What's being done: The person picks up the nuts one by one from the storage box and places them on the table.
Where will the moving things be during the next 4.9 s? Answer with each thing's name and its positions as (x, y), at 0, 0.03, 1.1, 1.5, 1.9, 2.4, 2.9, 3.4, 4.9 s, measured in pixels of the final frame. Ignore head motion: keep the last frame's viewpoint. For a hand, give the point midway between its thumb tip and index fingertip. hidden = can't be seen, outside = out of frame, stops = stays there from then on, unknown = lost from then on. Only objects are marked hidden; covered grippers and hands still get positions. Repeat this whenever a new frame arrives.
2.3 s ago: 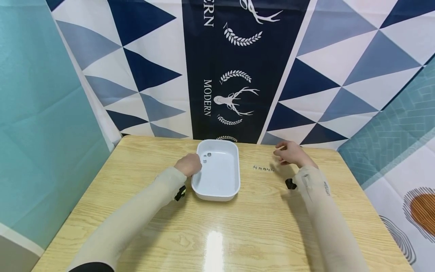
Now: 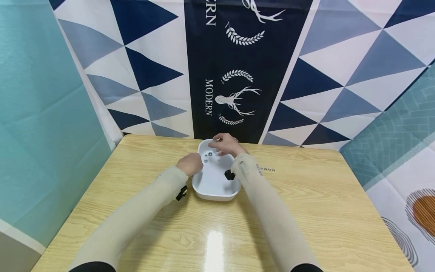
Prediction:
small metal nut: (206, 156) (206, 156) (206, 156) (206, 157) (205, 158) (210, 154) (230, 145) (261, 149) (279, 172)
right hand: (217, 143) (217, 143) (213, 157) (214, 157) (215, 158) (218, 153) (239, 145) (270, 148) (288, 173)

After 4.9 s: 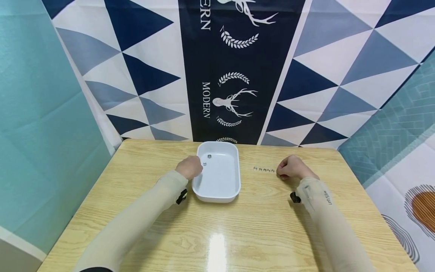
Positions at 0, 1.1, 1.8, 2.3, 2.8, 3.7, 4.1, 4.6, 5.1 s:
right hand: (286, 173) (287, 162) (275, 145) (256, 137) (239, 138) (214, 156) (213, 164) stops

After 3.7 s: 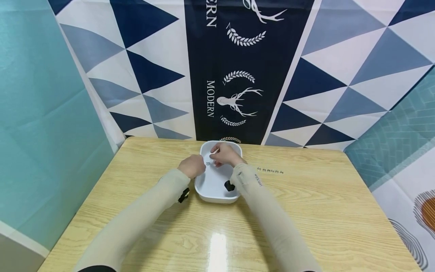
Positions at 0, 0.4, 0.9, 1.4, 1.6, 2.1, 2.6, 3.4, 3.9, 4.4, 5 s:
small metal nut: (208, 164) (208, 164) (207, 164) (208, 165) (207, 166) (208, 164) (209, 162) (209, 168) (218, 158) (242, 146) (264, 149)
left hand: (208, 167) (207, 167) (208, 167) (208, 159) stops
right hand: (218, 155) (216, 164) (216, 165) (217, 166) (216, 167) (215, 165) (217, 164) (217, 168) (226, 158) (251, 147) (272, 149)

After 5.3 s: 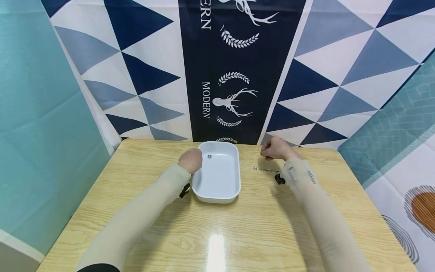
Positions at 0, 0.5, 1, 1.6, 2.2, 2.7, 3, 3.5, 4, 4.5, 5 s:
small metal nut: (261, 154) (255, 161) (251, 165) stops
right hand: (269, 153) (263, 161) (259, 167) (257, 168) (257, 165) (255, 153) (251, 144) (241, 134) (228, 135) (219, 144) (215, 154)

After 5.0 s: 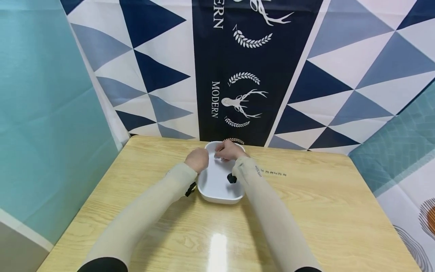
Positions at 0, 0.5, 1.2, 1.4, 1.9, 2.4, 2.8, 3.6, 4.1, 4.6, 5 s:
large metal nut: (216, 156) (216, 156) (217, 160) (219, 160) (226, 154) (240, 146) (264, 149) (285, 168) (291, 174) stops
right hand: (222, 154) (224, 159) (224, 160) (226, 160) (234, 155) (247, 148) (270, 152) (292, 170) (298, 177) (298, 178) (298, 172)

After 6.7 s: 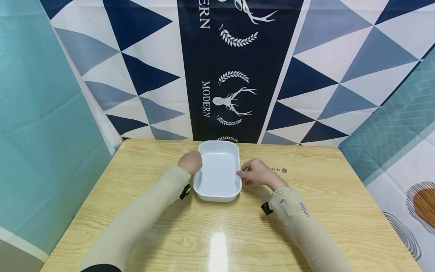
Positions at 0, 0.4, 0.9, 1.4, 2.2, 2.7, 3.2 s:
white plastic storage box: (217, 171) (218, 171) (217, 170) (212, 170) (203, 166) (200, 163) (199, 162)
left hand: (204, 162) (204, 164) (203, 164) (199, 163) (190, 161) stops
right hand: (245, 175) (245, 176) (244, 176) (239, 174) (230, 170) (226, 166) (225, 165)

